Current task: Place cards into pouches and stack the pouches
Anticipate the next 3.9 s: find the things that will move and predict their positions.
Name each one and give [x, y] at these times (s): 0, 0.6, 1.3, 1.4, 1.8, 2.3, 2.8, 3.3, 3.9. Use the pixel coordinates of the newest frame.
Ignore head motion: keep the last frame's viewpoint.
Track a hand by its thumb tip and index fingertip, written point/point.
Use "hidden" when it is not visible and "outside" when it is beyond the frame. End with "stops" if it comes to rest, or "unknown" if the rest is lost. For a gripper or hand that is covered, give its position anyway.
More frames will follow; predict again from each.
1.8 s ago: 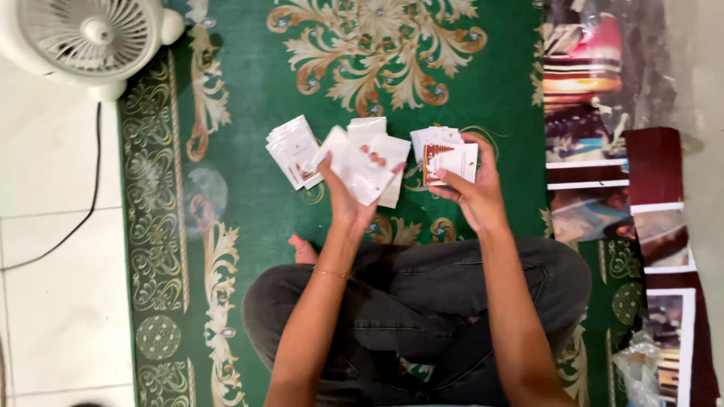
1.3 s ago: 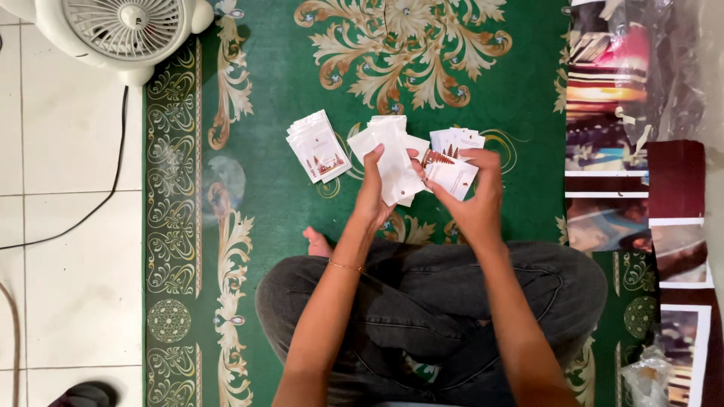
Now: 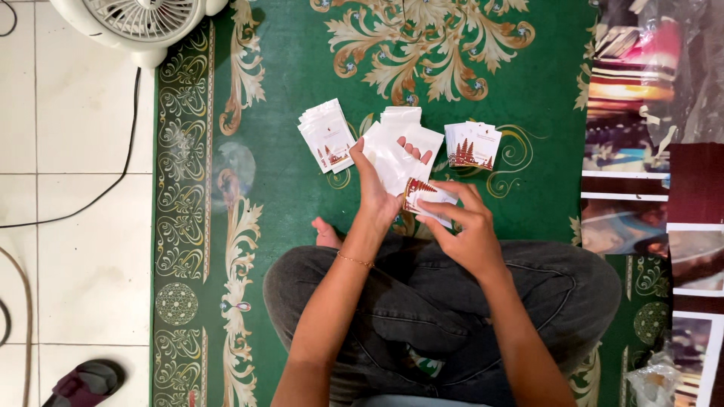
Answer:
white clear-front pouch: [387, 159] [392, 164] [394, 160] [395, 160] [396, 160] [393, 156] [393, 144] [411, 124] [411, 138]
card with temple print: [431, 201] [434, 190] [430, 192] [429, 191] [430, 190] [429, 190] [426, 187] [441, 173] [447, 179]
left hand: [363, 135]/[405, 137] [371, 136]/[411, 141] [372, 144]/[415, 144] [371, 142]/[415, 144] [370, 143]/[416, 143] [369, 142]/[421, 138] [356, 143]/[421, 131] [422, 152]/[425, 143] [429, 168]/[424, 163]
right hand: [422, 217]/[419, 206] [422, 206]/[416, 199] [417, 205]/[413, 196] [415, 206]/[412, 199] [416, 206]/[414, 199] [417, 202]/[414, 191] [430, 202]/[439, 186] [446, 183]/[451, 182] [451, 190]/[457, 185]

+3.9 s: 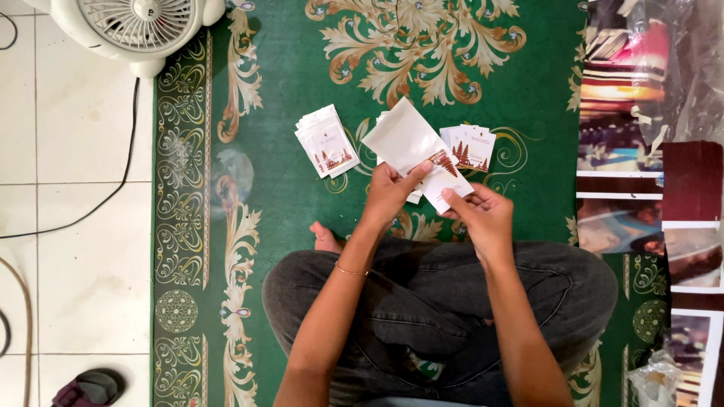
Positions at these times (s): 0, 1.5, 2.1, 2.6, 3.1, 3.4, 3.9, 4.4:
white clear-front pouch: [405, 141] [445, 113] [432, 124] [403, 150] [409, 154] [414, 147] [382, 160] [389, 166]
card with temple print: [441, 181] [455, 163] [453, 165] [438, 181] [433, 179] [436, 178] [404, 188] [399, 179]
left hand: [423, 171]/[419, 166] [422, 159]/[423, 158] [431, 173]/[427, 173] [421, 172]/[414, 168] [432, 173]/[423, 167] [432, 171]/[424, 162] [336, 144]/[396, 125] [338, 150]/[409, 130]
right hand: [445, 192]/[452, 187] [459, 172]/[460, 169] [458, 172]/[463, 169] [444, 187]/[447, 183] [437, 187]/[444, 183] [437, 181]/[443, 178] [416, 209]/[422, 198] [421, 203]/[425, 197]

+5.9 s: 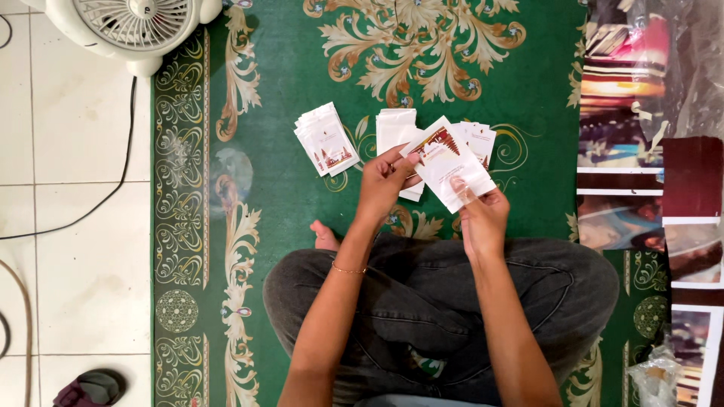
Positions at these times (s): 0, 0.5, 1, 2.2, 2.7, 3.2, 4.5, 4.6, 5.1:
white clear-front pouch: [448, 164] [448, 171] [453, 166] [318, 139] [328, 144] stops
card with temple print: [443, 158] [441, 166] [444, 170] [320, 145] [329, 151] stops
white clear-front pouch: [409, 153] [409, 153] [409, 153] [409, 153] [408, 160] [414, 168] [425, 158] [426, 165] [424, 165]
left hand: [417, 156]/[417, 141] [421, 164]/[423, 152] [430, 181]/[418, 165] [274, 143]/[279, 131] [301, 140]/[307, 129] [354, 140]/[366, 135] [433, 168]/[418, 163] [437, 174]/[425, 181] [433, 173]/[424, 185]
right hand: [453, 179]/[465, 168] [458, 184]/[468, 171] [464, 174]/[470, 165] [337, 148]/[343, 142] [397, 191]/[405, 166] [408, 194]/[408, 190] [433, 172]/[438, 171] [430, 180]/[439, 175] [436, 176]/[442, 177]

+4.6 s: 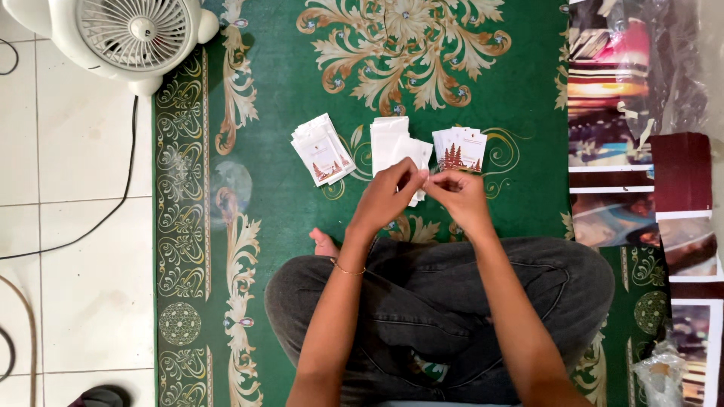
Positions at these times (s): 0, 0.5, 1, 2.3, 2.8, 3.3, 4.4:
white clear-front pouch: [415, 167] [413, 167] [418, 172] [428, 193] [434, 199] [431, 199] [392, 164]
left hand: [427, 176]/[416, 183] [424, 175]/[416, 188] [426, 179]/[418, 191] [431, 218]/[436, 170] [431, 219]/[439, 179] [429, 217]/[438, 179] [373, 152]/[414, 145]
right hand: [423, 183]/[431, 178] [428, 178]/[433, 179] [429, 183]/[435, 180] [435, 203]/[432, 198] [438, 208]/[427, 201] [435, 210]/[424, 197] [404, 192]/[412, 166]

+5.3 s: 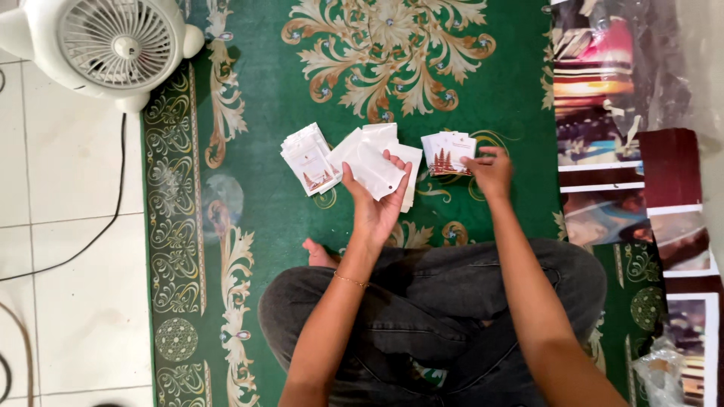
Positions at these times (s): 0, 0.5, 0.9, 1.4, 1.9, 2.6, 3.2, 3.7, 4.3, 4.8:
white clear-front pouch: [368, 165] [365, 164] [364, 165] [367, 167] [369, 168] [376, 171] [377, 169] [378, 170] [383, 160] [385, 147]
card with temple print: [455, 155] [471, 165] [404, 211] [400, 209] [408, 203] [406, 200] [411, 201] [413, 199] [417, 195] [421, 187]
left hand: [343, 159]/[386, 150] [341, 157]/[385, 148] [336, 163]/[386, 152] [338, 163]/[389, 152] [337, 162]/[392, 152] [338, 166]/[396, 157] [341, 165]/[399, 157] [343, 164]/[401, 157] [362, 162]/[421, 153] [388, 153]/[429, 154]
right hand: [461, 157]/[482, 149] [463, 174]/[472, 160] [411, 203]/[419, 189] [393, 232]/[395, 193] [406, 223]/[396, 201] [405, 217]/[396, 203] [406, 217]/[399, 203] [408, 215]/[398, 202] [411, 210]/[404, 198] [411, 204]/[409, 185]

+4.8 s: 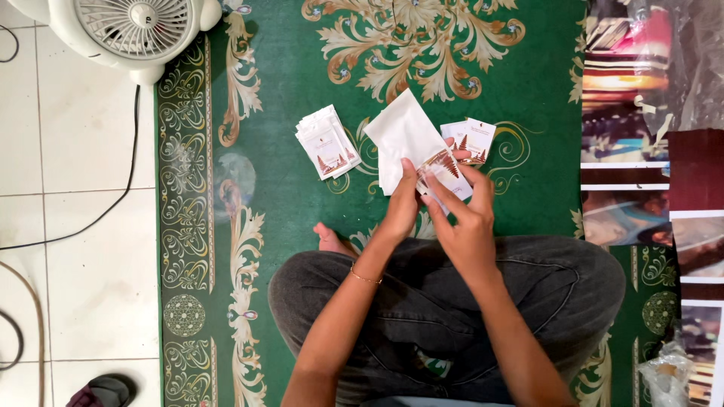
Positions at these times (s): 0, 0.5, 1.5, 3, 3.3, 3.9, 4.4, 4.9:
white clear-front pouch: [407, 135] [395, 134] [385, 140] [413, 155] [432, 154] [448, 161] [447, 169] [452, 160]
card with temple print: [445, 179] [439, 179] [421, 185] [416, 162] [435, 159] [444, 155] [439, 169] [443, 164]
left hand: [412, 140]/[451, 144] [405, 154]/[449, 135] [354, 152]/[419, 129] [368, 168]/[450, 146] [409, 150]/[403, 129] [422, 159]/[421, 143] [423, 172]/[414, 154] [421, 176]/[417, 171]
right hand: [430, 196]/[430, 176] [452, 192]/[454, 188] [434, 198]/[438, 201] [429, 192]/[439, 179] [446, 188]/[453, 174] [455, 182]/[465, 168] [487, 176]/[487, 167] [479, 174]/[475, 167]

